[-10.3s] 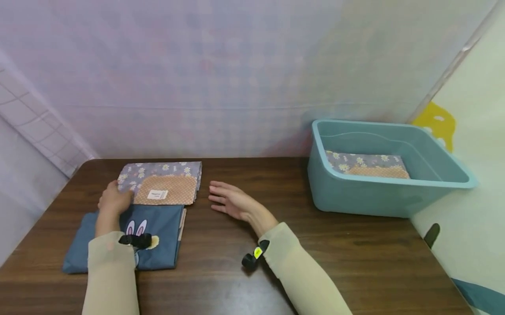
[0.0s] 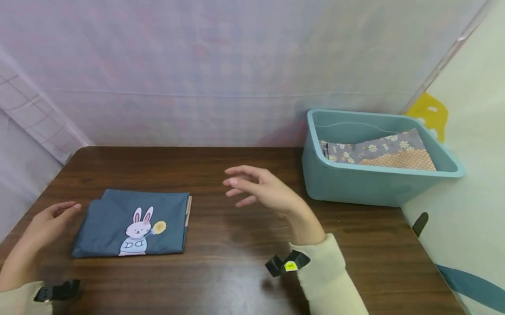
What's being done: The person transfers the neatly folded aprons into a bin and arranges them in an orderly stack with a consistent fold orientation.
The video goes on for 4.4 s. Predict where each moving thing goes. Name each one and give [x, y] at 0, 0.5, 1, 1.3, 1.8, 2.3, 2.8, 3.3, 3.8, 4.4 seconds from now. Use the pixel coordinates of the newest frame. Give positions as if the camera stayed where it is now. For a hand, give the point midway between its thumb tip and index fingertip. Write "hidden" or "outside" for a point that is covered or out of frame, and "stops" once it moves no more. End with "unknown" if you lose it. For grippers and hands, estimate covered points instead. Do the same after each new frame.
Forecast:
blue apron with bunny print: [134, 223] [134, 223] [144, 223] [152, 220] [182, 206] [206, 195] [207, 196] [208, 193] [208, 193] [212, 190]
right hand: [235, 178] [216, 191] [209, 202] [215, 198] [238, 185] [259, 177] [259, 176] [256, 175] [255, 177] [262, 178]

